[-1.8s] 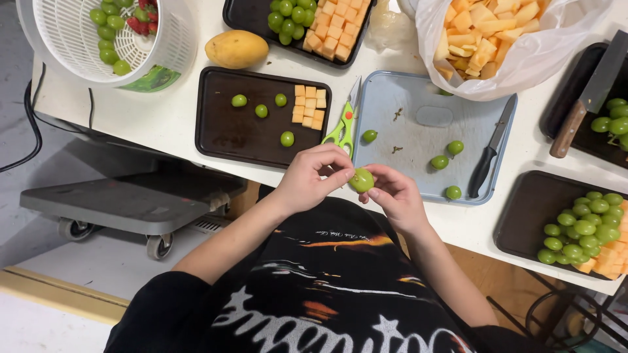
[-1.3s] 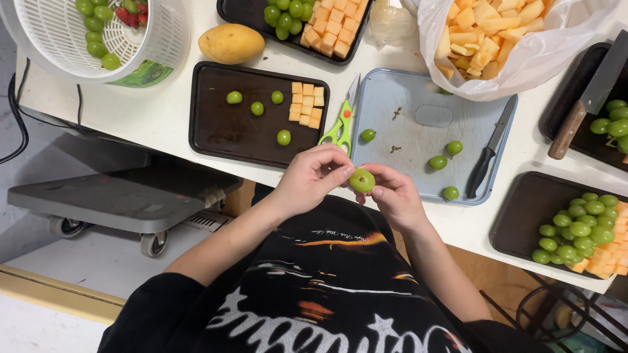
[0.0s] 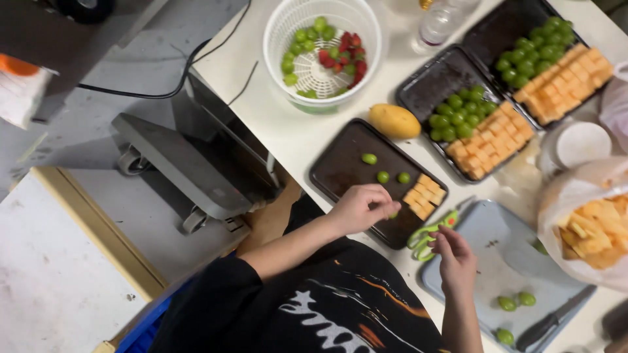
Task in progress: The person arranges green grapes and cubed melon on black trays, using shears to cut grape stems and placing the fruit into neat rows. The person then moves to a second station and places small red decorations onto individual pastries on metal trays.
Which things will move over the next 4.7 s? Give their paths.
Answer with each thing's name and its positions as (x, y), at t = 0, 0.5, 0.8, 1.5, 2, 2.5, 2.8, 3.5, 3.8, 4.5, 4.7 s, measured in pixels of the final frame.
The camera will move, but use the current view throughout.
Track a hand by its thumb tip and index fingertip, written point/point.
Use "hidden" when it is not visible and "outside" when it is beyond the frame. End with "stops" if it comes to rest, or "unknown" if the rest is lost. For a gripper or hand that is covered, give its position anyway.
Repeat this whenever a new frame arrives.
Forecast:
green grape: hidden (312, 98) (315, 108) (350, 150) (395, 247) (384, 234) (392, 204) (488, 111) (484, 109) (490, 98) (490, 102)
green grape: hidden (343, 93) (343, 93) (343, 93) (340, 106) (342, 78) (359, 125) (455, 100) (469, 93) (477, 113) (480, 109)
left hand: (396, 208)/(389, 211) (304, 59)/(304, 40) (311, 121)/(313, 106) (344, 157)/(364, 134) (337, 110)/(333, 97) (336, 89)/(341, 74) (356, 132)/(367, 128) (451, 118)/(459, 103) (463, 114)/(471, 95) (469, 114)/(486, 107) (475, 108)/(488, 105)
right hand: (441, 236)/(440, 227) (395, 222)/(398, 214) (380, 235)/(384, 228) (365, 178)/(353, 169) (401, 245)/(400, 241) (377, 223)/(379, 226) (384, 206)/(393, 199) (473, 129)/(486, 114) (471, 128)/(477, 110) (471, 127)/(481, 120) (474, 126)/(482, 121)

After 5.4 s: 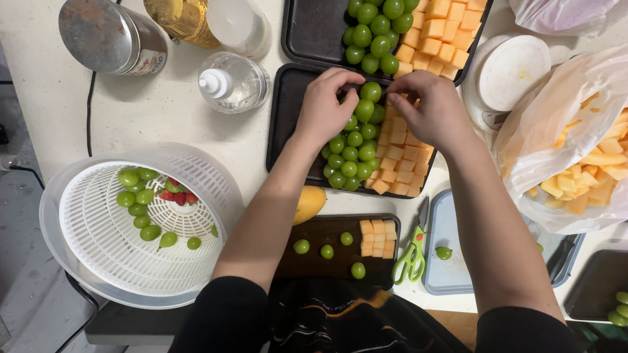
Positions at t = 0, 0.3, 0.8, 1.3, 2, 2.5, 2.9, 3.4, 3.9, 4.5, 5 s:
green grape: (215, 230) (215, 230) (215, 230) (203, 220) (348, 76) (351, 86) stops
left hand: (353, 88)/(361, 77) (358, 209)/(362, 200) (198, 214)/(189, 202) (212, 212)/(210, 190) (353, 63)/(345, 48) (355, 79)/(356, 64) (333, 82)/(328, 67) (221, 251)/(213, 241) (181, 218)/(178, 202) (154, 176)/(149, 170) (253, 257)/(253, 238)
right hand: (390, 99)/(392, 91) (387, 120)/(390, 110) (363, 231)/(363, 224) (380, 271)/(381, 263) (379, 270)/(378, 263) (374, 264)/(373, 257) (382, 259)/(381, 253) (372, 254)/(372, 245) (363, 276)/(365, 264) (340, 271)/(342, 260) (284, 267)/(285, 242)

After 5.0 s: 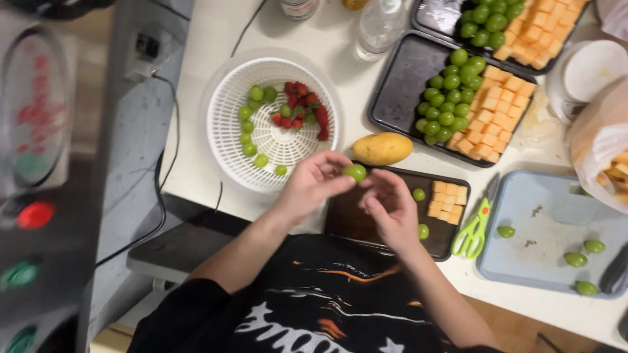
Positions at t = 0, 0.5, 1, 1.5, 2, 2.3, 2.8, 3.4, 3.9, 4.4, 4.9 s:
green grape: (355, 174) (469, 124) (464, 106) (465, 106) hidden hidden hidden hidden hidden hidden hidden
green grape: hidden hidden hidden hidden hidden hidden (284, 110) (385, 109) (406, 165) (397, 216) (427, 264)
left hand: (346, 180)/(349, 165) (379, 179)/(385, 168) (362, 178)/(370, 168) (343, 164)/(349, 154) (255, 155)/(266, 141) (256, 130)/(262, 127) (287, 118)/(282, 105) (371, 104)/(387, 97) (396, 171)/(410, 149) (388, 223)/(407, 204) (418, 275)/(435, 255)
right hand: (367, 200)/(371, 179) (461, 133)/(474, 125) (457, 109)/(473, 94) (467, 112)/(485, 100) (417, 201)/(421, 193) (415, 211)/(419, 202) (416, 211)/(419, 203) (416, 200)/(419, 192) (415, 197)/(433, 171) (414, 213)/(417, 206) (431, 279)/(439, 273)

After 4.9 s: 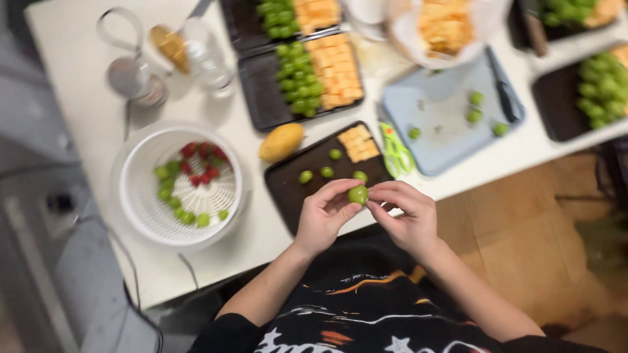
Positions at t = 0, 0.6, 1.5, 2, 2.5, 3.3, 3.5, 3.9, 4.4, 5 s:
green grape: (358, 194) (510, 239) (578, 226) (590, 217) outside hidden hidden hidden hidden hidden
left hand: (358, 207)/(359, 183) (509, 249)/(516, 232) (573, 235)/(583, 219) (586, 225)/(597, 213) outside outside outside outside outside outside
right hand: (371, 203)/(371, 193) (518, 246)/(521, 242) (585, 240)/(594, 237) (591, 227)/(604, 229) outside outside outside outside outside outside

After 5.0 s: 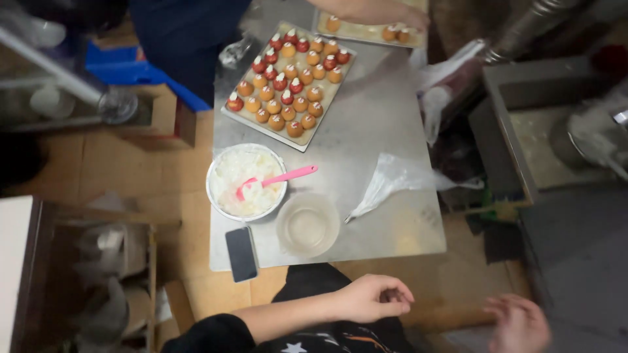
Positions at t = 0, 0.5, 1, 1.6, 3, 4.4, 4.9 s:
left hand: (406, 311)/(410, 303) (471, 225)/(465, 219) (467, 224)/(459, 218) (400, 232)/(394, 226) (424, 208)/(417, 205) (426, 206)/(424, 208) (423, 209)/(421, 210)
right hand: (512, 300)/(510, 303) (579, 167)/(579, 171) (547, 145)/(544, 157) (447, 151)/(446, 157) (429, 166)/(435, 164) (431, 165)/(432, 165) (429, 166)/(430, 166)

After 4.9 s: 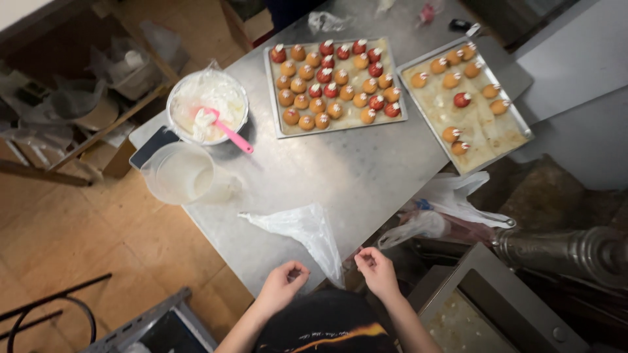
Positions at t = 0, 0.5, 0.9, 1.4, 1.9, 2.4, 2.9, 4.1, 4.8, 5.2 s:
left hand: (306, 275)/(306, 274) (304, 267)/(304, 271) (305, 267)/(304, 269) (311, 260)/(306, 273) (301, 267)/(304, 257) outside (271, 137)/(277, 138) (233, 240)/(237, 252) (207, 289)/(201, 288) (203, 286)/(197, 281)
right hand: (357, 257)/(359, 258) (354, 256)/(357, 257) (353, 255)/(356, 256) (350, 244)/(353, 245) (326, 237)/(329, 236) (348, 243)/(349, 242) (355, 286)/(357, 291) (308, 195)/(323, 154) (120, 70)/outside (326, 250)/(334, 257)

